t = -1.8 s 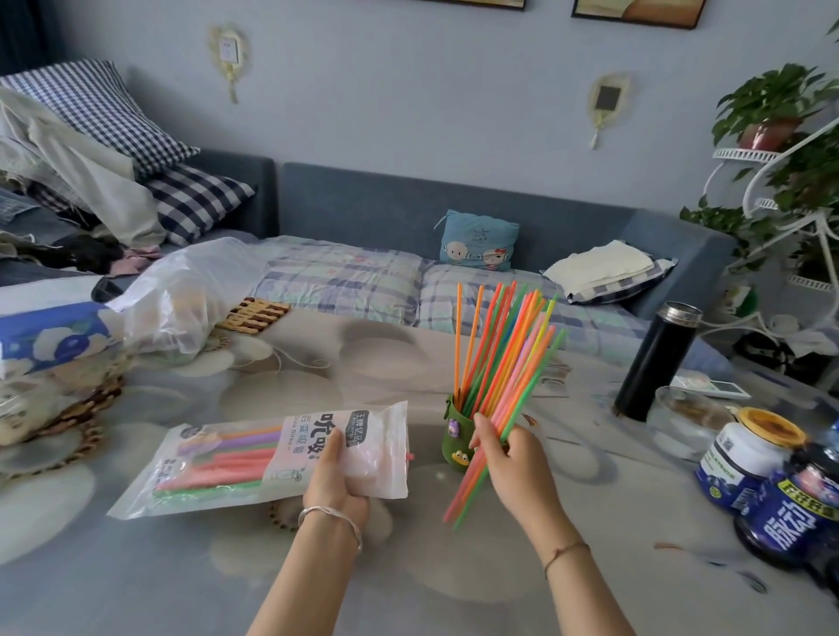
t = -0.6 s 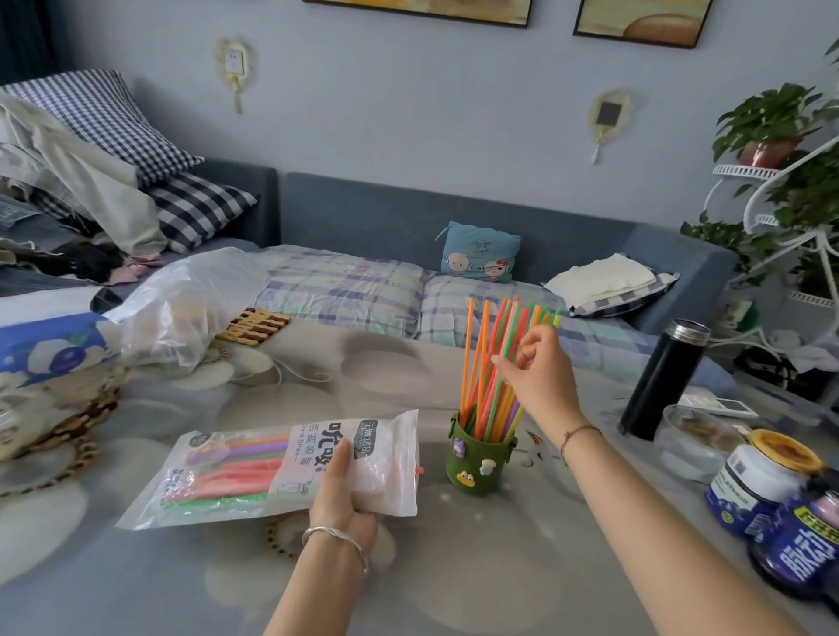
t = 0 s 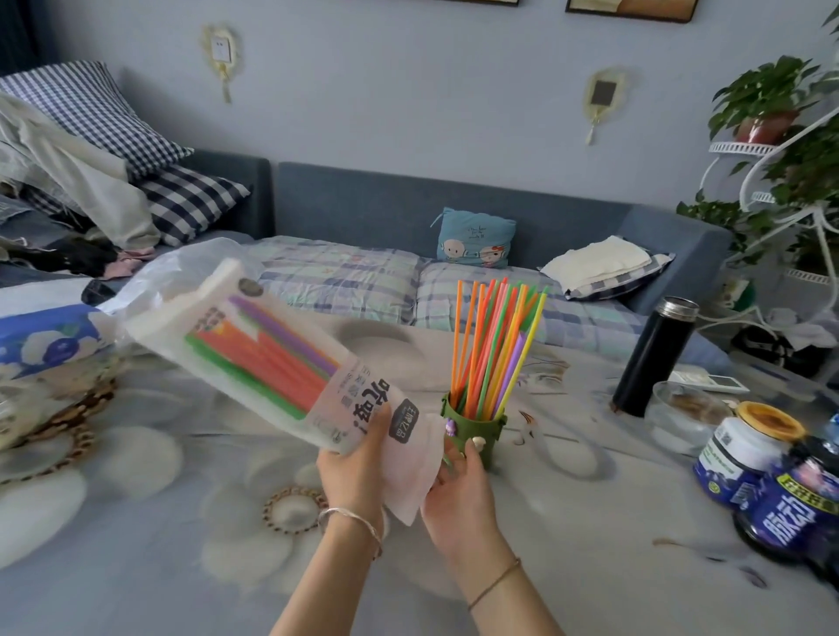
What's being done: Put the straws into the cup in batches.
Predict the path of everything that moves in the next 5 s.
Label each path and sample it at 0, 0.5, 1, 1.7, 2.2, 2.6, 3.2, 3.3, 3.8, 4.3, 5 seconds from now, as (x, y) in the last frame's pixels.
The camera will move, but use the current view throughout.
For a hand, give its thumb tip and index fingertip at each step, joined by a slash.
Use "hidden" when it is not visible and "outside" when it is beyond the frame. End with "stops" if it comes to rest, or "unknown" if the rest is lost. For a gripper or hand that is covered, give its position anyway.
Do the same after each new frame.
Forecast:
translucent plastic straw wrapper: (299, 380) (273, 389) (265, 448) (268, 440) (288, 444) (286, 449) (255, 460) (255, 460) (267, 456) (269, 455) (271, 448)
bunch of purple, pink and orange straws: hidden (341, 423) (405, 425) (412, 442) (452, 431) (520, 431) (580, 414) (557, 415) (502, 423) (495, 429) (540, 308)
left hand: (386, 408)/(371, 407) (367, 401)/(355, 396) (328, 412)/(341, 408) (339, 415)/(345, 414) (358, 421)/(365, 417) (352, 427)/(361, 427) (330, 433)/(331, 435) (329, 433)/(329, 434) (340, 431)/(342, 433) (341, 431)/(343, 432) (341, 425)/(343, 425)
right hand: (465, 438)/(434, 430) (440, 427)/(428, 434) (487, 398)/(488, 406) (447, 443)/(433, 425) (474, 407)/(478, 419) (528, 393)/(507, 420) (528, 395)/(515, 421) (511, 405)/(501, 433) (458, 438)/(462, 462) (449, 450)/(457, 464) (492, 316)/(493, 345)

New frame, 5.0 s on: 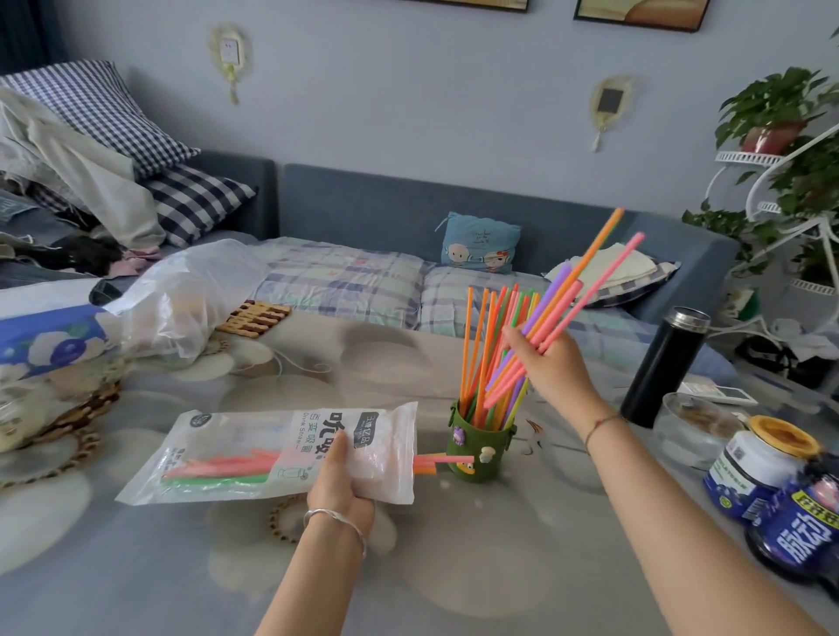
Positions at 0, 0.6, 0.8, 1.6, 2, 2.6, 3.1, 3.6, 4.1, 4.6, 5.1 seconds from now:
translucent plastic straw wrapper: (278, 454) (281, 452) (278, 451) (266, 455) (281, 460) (274, 460) (277, 459) (274, 455) (277, 456) (277, 455) (305, 377)
bunch of purple, pink and orange straws: (553, 317) (505, 383) (499, 382) hidden hidden hidden hidden hidden hidden hidden hidden
bunch of pink, orange and yellow straws: hidden hidden hidden (385, 460) (437, 454) (552, 434) (642, 347) (529, 355) (512, 369) (495, 374) hidden
left hand: (348, 432)/(350, 432) (352, 430)/(353, 431) (349, 427)/(350, 430) (339, 419)/(342, 427) (350, 429)/(352, 435) (345, 431)/(349, 435) (347, 431)/(352, 435) (342, 425)/(351, 433) (342, 426)/(351, 434) (346, 426)/(349, 430) (391, 410)/(380, 412)
right hand: (505, 325)/(505, 354) (481, 363)/(501, 376) (493, 350)/(519, 341) (470, 426)/(471, 444) (480, 421)/(460, 447) (539, 410)/(509, 430) (603, 328)/(567, 358) (500, 345)/(504, 374) (498, 326)/(507, 354) (482, 352)/(502, 341) (455, 445)/(424, 441)

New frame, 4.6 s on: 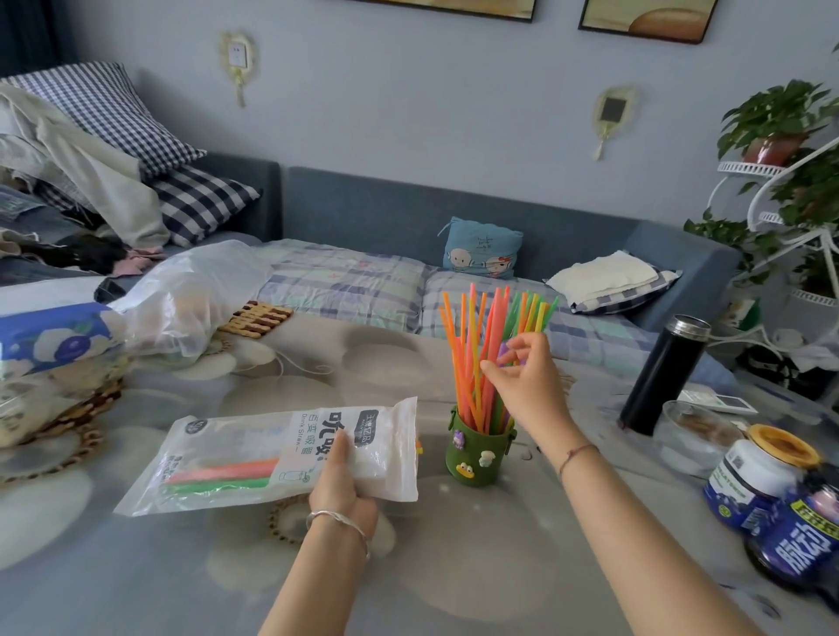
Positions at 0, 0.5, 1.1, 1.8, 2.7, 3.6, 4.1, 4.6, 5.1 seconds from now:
translucent plastic straw wrapper: (278, 455) (307, 378) (256, 429) (268, 441) (284, 450) (275, 452) (275, 450) (272, 441) (363, 350)
bunch of yellow, green, orange and pink straws: hidden hidden (371, 446) (425, 446) (547, 436) (542, 332) (513, 373) hidden hidden
bunch of green and pink straws: hidden hidden hidden hidden hidden hidden hidden (281, 465) (377, 442)
left hand: (346, 428)/(349, 432) (392, 412)/(381, 414) (341, 412)/(331, 415) (347, 420)/(345, 422) (362, 432)/(358, 435) (347, 422)/(350, 431) (348, 427)/(349, 433) (351, 423)/(347, 429) (412, 423)/(405, 414)
right hand: (483, 356)/(503, 345) (455, 448)/(425, 444) (461, 435)/(455, 449) (455, 429)/(450, 436) (479, 419)/(467, 444) (505, 340)/(504, 379) (489, 353)/(504, 377) (477, 434)/(466, 438) (393, 495)/(373, 495)

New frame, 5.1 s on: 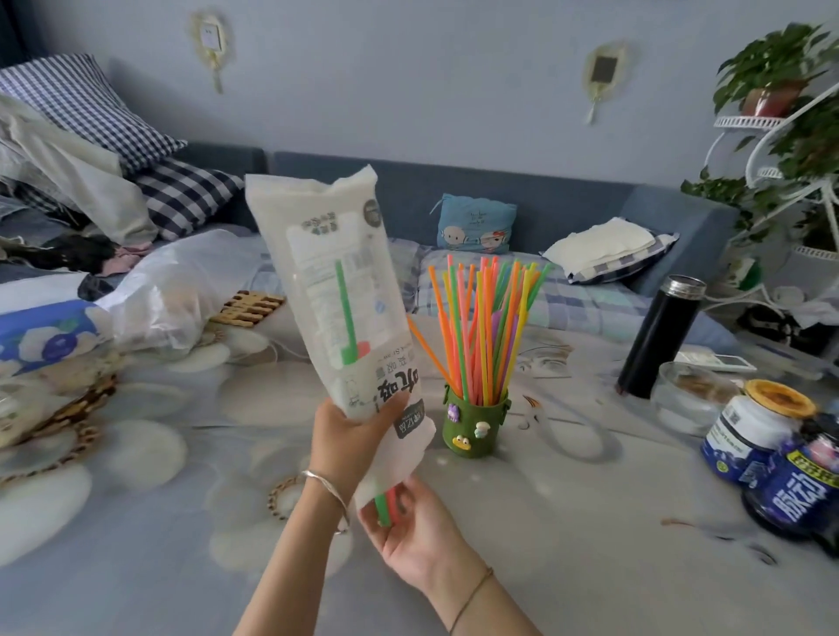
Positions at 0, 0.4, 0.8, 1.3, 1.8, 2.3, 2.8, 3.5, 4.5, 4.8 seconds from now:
translucent plastic straw wrapper: (347, 328) (242, 322) (236, 396) (281, 400) (270, 418) (266, 417) (263, 419) (259, 416) (344, 398) (394, 434)
bunch of green and pink straws: (368, 420) (351, 434) (418, 422) (466, 426) (585, 351) (504, 339) (487, 357) (488, 354) hidden hidden
left hand: (402, 398)/(395, 390) (342, 366)/(333, 366) (325, 389)/(315, 388) (361, 403)/(352, 403) (348, 404)/(344, 405) (339, 401)/(337, 402) (337, 400)/(333, 402) (332, 396)/(329, 393) (316, 389)/(336, 393) (363, 416)/(372, 428)
right hand: (388, 470)/(368, 472) (389, 454)/(386, 466) (475, 400)/(470, 407) (487, 402)/(475, 417) (579, 321)/(555, 350) (483, 315)/(488, 329) (459, 353)/(528, 293) (473, 323)/(489, 321) (446, 448)/(444, 449) (431, 441)/(419, 436)

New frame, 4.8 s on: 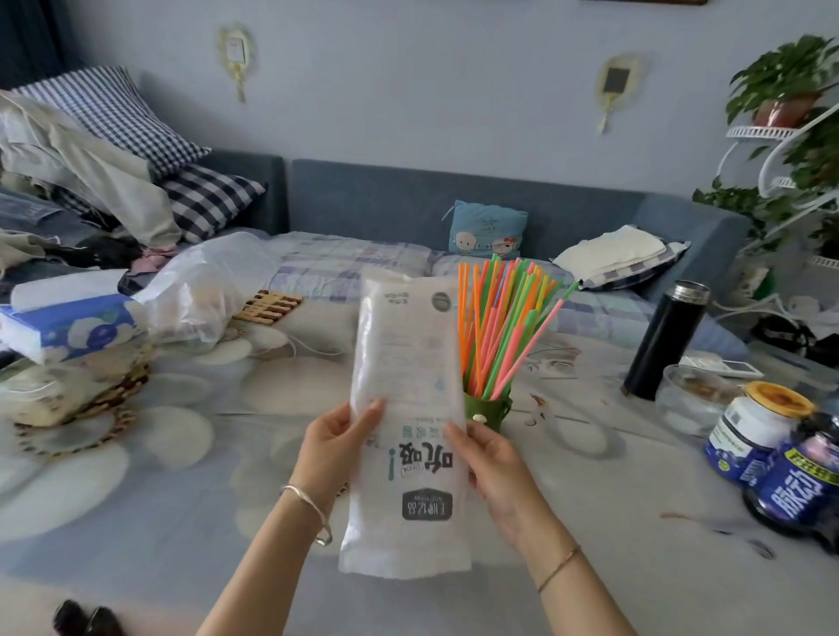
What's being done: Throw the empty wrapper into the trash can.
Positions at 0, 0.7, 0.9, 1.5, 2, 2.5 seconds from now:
translucent plastic straw wrapper: (408, 420) (372, 393) (342, 371) (130, 430) outside outside
left hand: (380, 402)/(387, 415) (328, 407)/(336, 423) (305, 406)/(302, 415) (121, 453)/(121, 446) outside outside
right hand: (442, 427)/(431, 423) (424, 404)/(427, 409) (400, 405)/(403, 410) (266, 476)/(279, 458) outside/(178, 543) (152, 624)/(178, 551)

